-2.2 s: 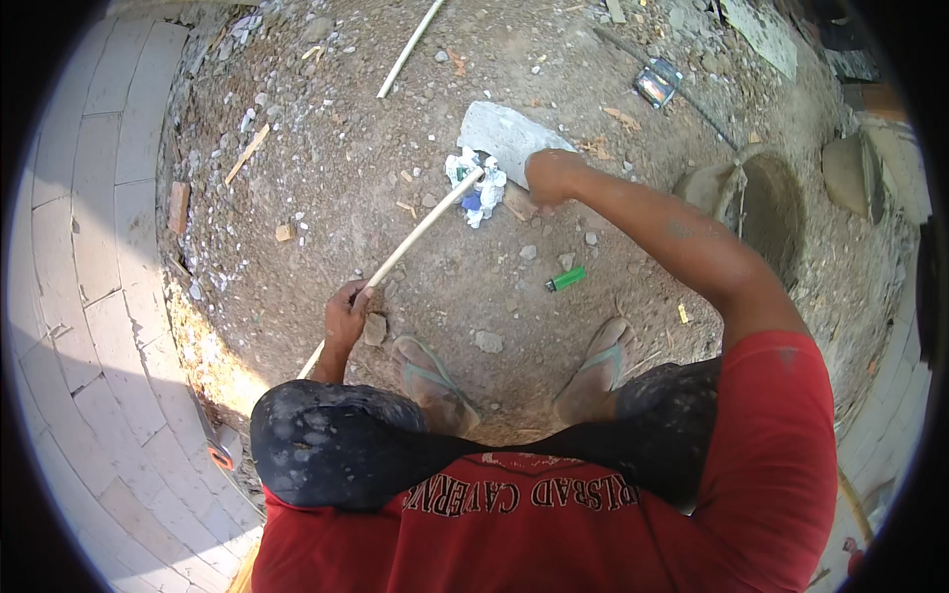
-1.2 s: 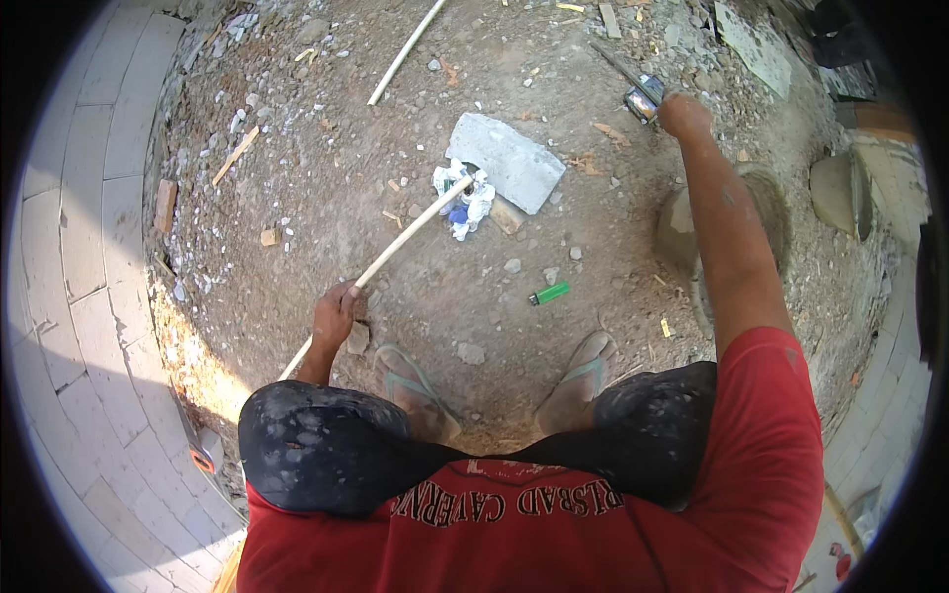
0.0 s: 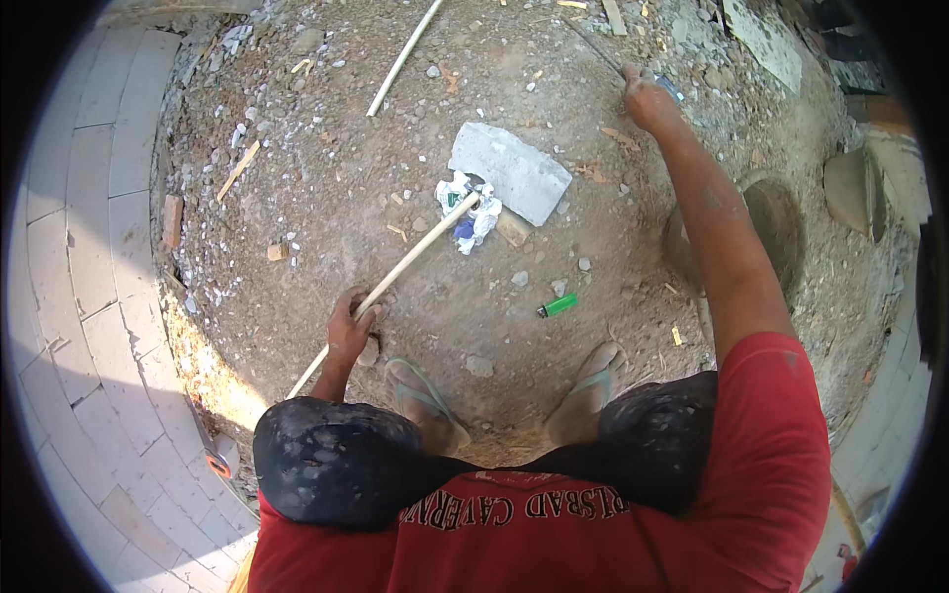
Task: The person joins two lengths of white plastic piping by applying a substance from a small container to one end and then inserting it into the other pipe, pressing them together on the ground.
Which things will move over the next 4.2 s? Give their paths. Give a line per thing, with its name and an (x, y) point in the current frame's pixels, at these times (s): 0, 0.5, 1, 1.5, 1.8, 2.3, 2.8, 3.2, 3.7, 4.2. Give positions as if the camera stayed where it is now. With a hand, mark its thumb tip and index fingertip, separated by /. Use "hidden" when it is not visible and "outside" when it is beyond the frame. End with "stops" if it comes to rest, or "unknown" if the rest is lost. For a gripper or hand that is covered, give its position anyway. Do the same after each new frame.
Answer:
thin dark metal rod: (636, 86) (627, 93) (625, 103) stops
left hand: (378, 310)/(363, 290) (372, 306)/(362, 294) (368, 305)/(363, 296) (369, 305)/(365, 298) (368, 305)/(365, 298) (370, 305)/(369, 298) (372, 305)/(371, 298) (374, 305)/(374, 299) (376, 310)/(379, 306) (386, 315)/(382, 305)
right hand: (631, 82)/(629, 73) (616, 91)/(618, 83) (616, 101)/(619, 102) stops

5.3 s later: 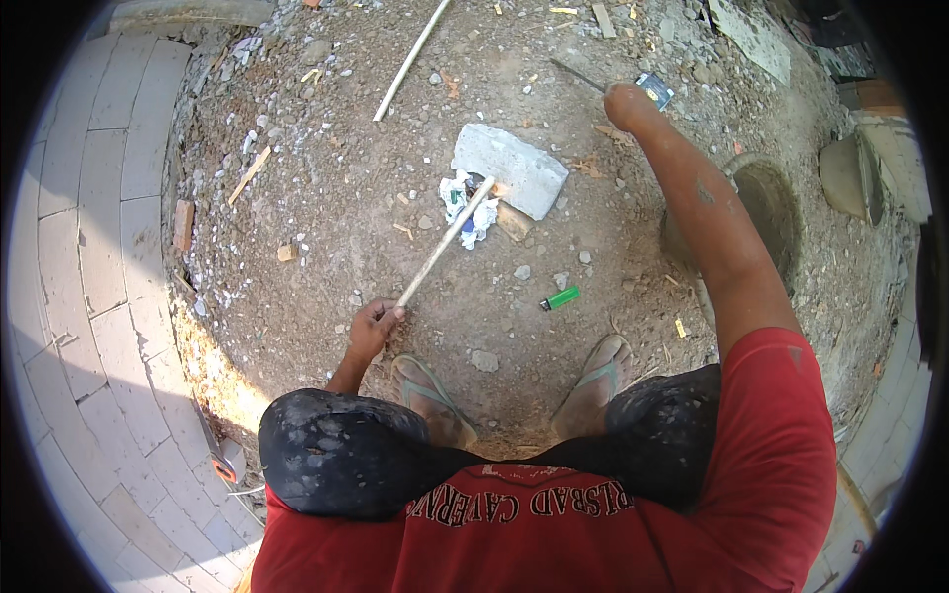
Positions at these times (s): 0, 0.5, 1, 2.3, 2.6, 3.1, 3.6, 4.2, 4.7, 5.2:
white plastic pipe with flared end: (399, 305) (393, 307) (381, 303) (373, 290) (369, 285) (365, 287) (369, 288) (374, 288) (375, 288) (387, 292)
left hand: (401, 309)/(400, 309) (394, 309)/(396, 310) (378, 306)/(380, 310) (366, 293)/(369, 290) (362, 286)/(364, 287) (375, 291)/(366, 284) (378, 289)/(371, 287) (382, 289)/(375, 292) (376, 289)/(373, 293) (387, 287)/(393, 301)

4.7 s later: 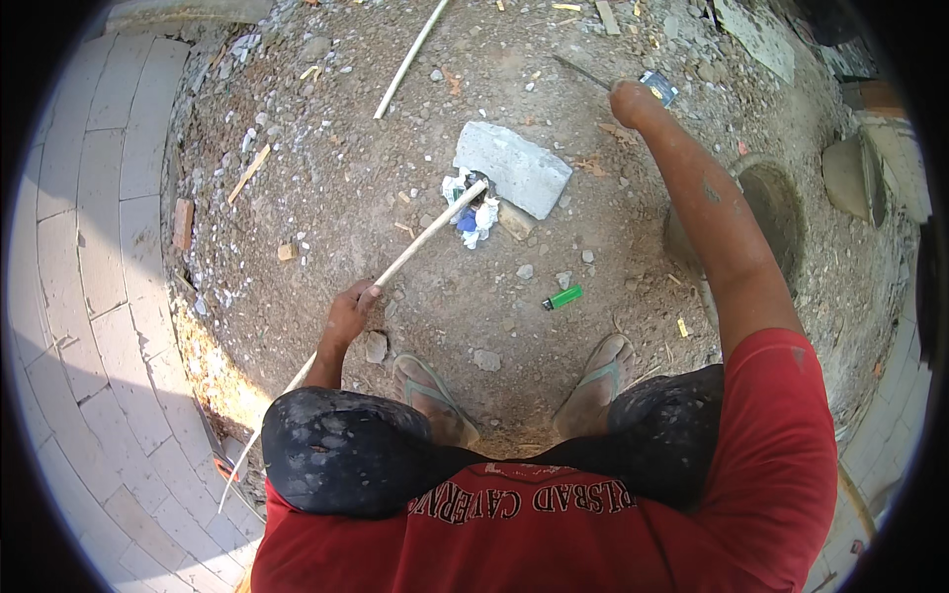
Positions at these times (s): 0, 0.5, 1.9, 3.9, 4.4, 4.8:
white plastic pipe with flared end: (377, 286) (389, 291) (394, 300) (350, 287) stops
thin dark metal rod: (624, 98) (626, 99) (621, 98) (613, 104) (613, 105) (592, 111)
left hand: (378, 288)/(375, 292) (389, 286)/(395, 300) (399, 303)/(393, 303) (340, 290)/(344, 305) stops
right hand: (619, 101)/(619, 100) (619, 101)/(619, 100) (619, 102)/(619, 104) (565, 126)/(566, 110) (574, 125)/(573, 111) (560, 128)/(563, 114)

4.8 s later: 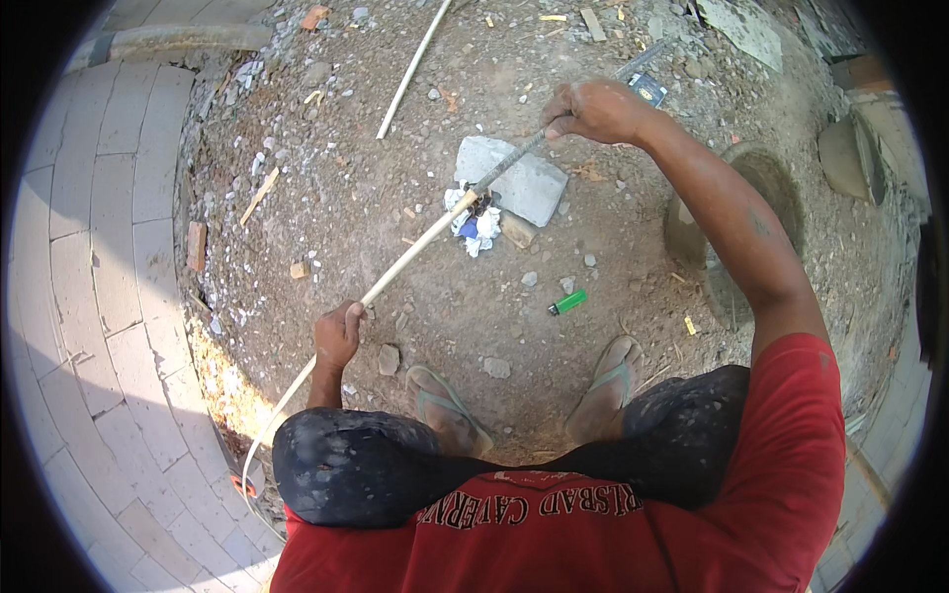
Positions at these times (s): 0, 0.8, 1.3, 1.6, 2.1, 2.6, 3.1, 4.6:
white plastic pipe with flared end: (365, 301) (348, 282) (346, 284) (320, 287) (284, 296) (274, 309) stops
plain white plastic pipe: (412, 65) (559, 59) (625, 98) (403, 68) (430, 8) (353, 30) (306, 44) (293, 48)
thin dark metal rod: (569, 114) (526, 123) (524, 116) (546, 79) (579, 77) stops
left hand: (355, 303)/(360, 317) (366, 272)/(364, 267) (365, 278)/(361, 272) (333, 286)/(329, 283) (293, 291)/(293, 282) (285, 305)/(285, 295) stops
right hand: (552, 135)/(554, 122) (495, 147)/(503, 135) (483, 152)/(507, 138) (524, 103)/(536, 94) (411, 98)/(399, 95) (382, 188)/(362, 173) (346, 165)/(337, 158) (338, 163)/(335, 148)

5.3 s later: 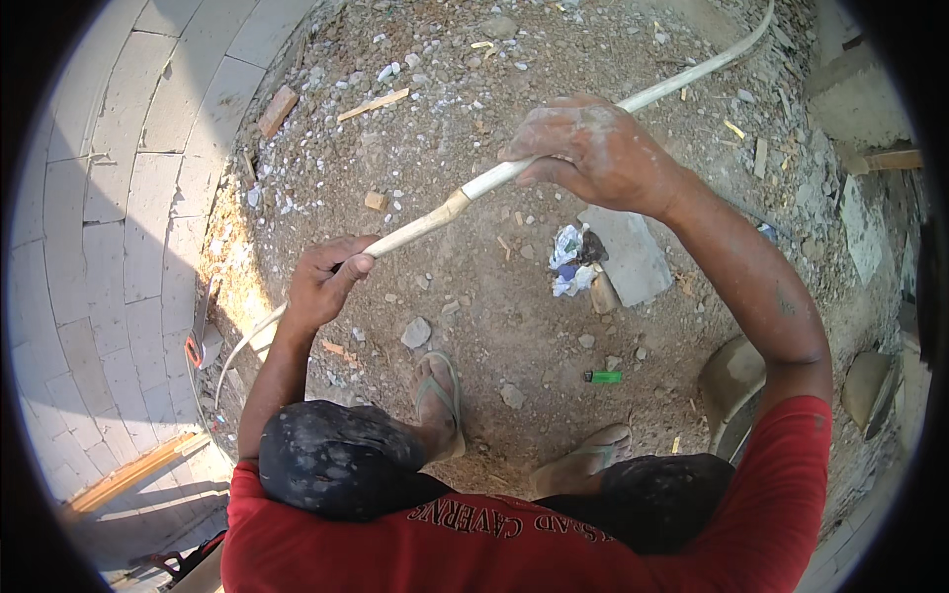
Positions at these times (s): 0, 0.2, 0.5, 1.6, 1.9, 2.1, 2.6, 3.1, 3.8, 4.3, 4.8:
white plastic pipe with flared end: (356, 258) (361, 255) (358, 254) (346, 267) (346, 271) (345, 271) (321, 290) (298, 308) (270, 321) (268, 315) (263, 326)
plain white plastic pipe: (645, 98) (655, 98) (649, 101) (616, 135) (593, 141) (588, 134) (528, 152) (443, 190) (309, 211) (246, 229) (210, 244)
left hand: (374, 261)/(378, 245) (381, 260)/(380, 240) (380, 257)/(376, 237) (377, 264)/(372, 250) (375, 266)/(371, 249) (374, 268)/(368, 252) (351, 277)/(345, 262) (358, 273)/(362, 258) (323, 282)/(323, 267) (339, 274)/(347, 250) (331, 284)/(328, 252)
right hand: (527, 175)/(515, 149) (531, 179)/(524, 155) (528, 181)/(530, 158) (515, 197)/(511, 173) (515, 194)/(508, 166) (505, 194)/(503, 172) (456, 205)/(465, 187) (430, 226)/(442, 203) (393, 226)/(415, 200) (386, 223)/(404, 190) (380, 237)/(393, 201)

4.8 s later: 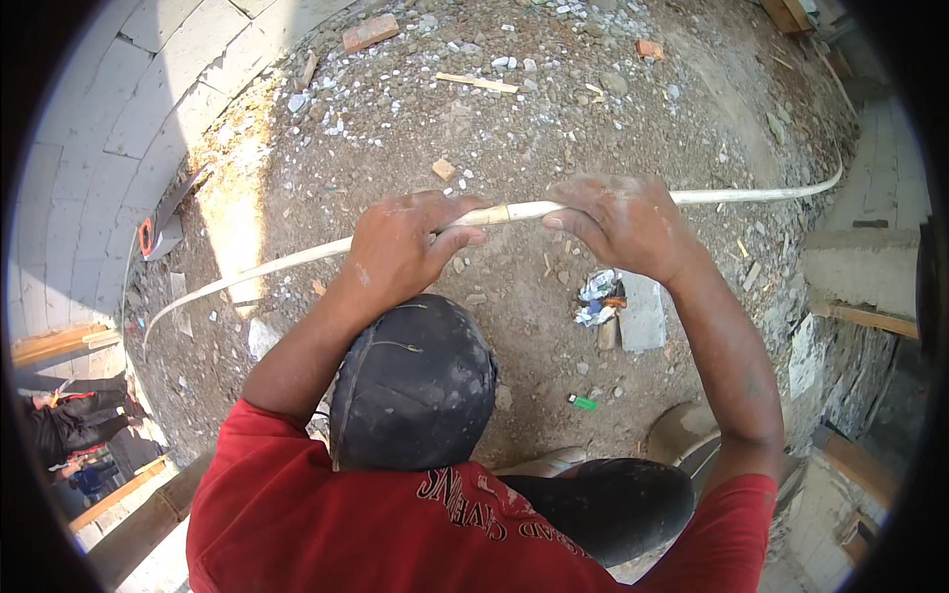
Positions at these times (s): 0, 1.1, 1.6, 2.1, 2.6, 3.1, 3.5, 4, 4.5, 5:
white plastic pipe with flared end: (353, 243) (367, 234) (347, 243) (332, 245) (321, 270) (319, 271) (264, 218) (204, 190) (210, 210) (286, 252)
plain white plastic pipe: (697, 196) (692, 173) (700, 190) (703, 194) (719, 180) (697, 163) (614, 78) outside (493, 3) (529, 102)
left hand: (477, 236)/(478, 204) (464, 225)/(462, 191) (473, 233)/(461, 209) (460, 232)/(448, 202) (461, 258)/(455, 213) (451, 248)/(446, 229) (358, 170)/(355, 167) (296, 104)/(298, 120) (291, 153)/(289, 152) (365, 210)/(363, 203)
right hand: (554, 220)/(560, 194) (541, 213)/(545, 185) (558, 215)/(555, 191) (566, 218)/(558, 180) (575, 228)/(566, 194) (544, 207)/(550, 178) (436, 128)/(455, 117) (373, 54)/(384, 43) (346, 93)/(374, 94) (401, 172)/(426, 175)

